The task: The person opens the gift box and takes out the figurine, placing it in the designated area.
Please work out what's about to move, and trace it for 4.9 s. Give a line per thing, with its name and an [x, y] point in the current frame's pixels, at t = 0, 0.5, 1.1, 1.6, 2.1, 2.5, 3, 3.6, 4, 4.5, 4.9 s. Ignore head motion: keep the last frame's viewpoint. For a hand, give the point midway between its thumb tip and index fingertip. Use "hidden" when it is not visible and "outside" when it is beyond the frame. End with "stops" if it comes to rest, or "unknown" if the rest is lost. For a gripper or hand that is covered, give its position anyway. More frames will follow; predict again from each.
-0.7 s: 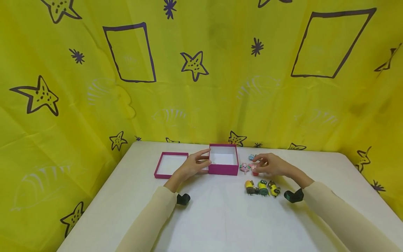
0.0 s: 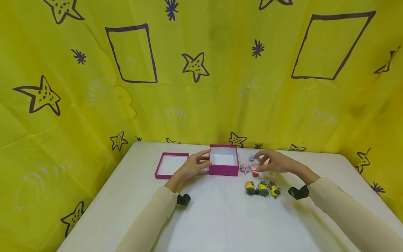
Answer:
right hand: [259, 165] [254, 160] [242, 153] [231, 154] [222, 158] [219, 162] stops

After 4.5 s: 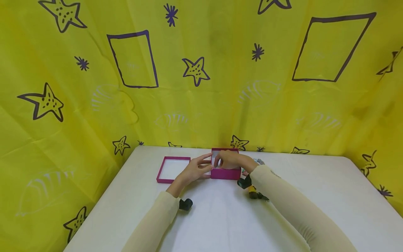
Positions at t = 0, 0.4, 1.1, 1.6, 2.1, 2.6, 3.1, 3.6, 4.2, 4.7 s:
small pale cream figurine: hidden [221, 166] [225, 160] [226, 154] [228, 153] [234, 154] [246, 156] [259, 161] [266, 167] [265, 170]
right hand: [220, 169] [221, 168] [226, 161] [227, 156] [230, 155] [236, 156] [250, 157] [263, 161] [270, 167] [269, 171]

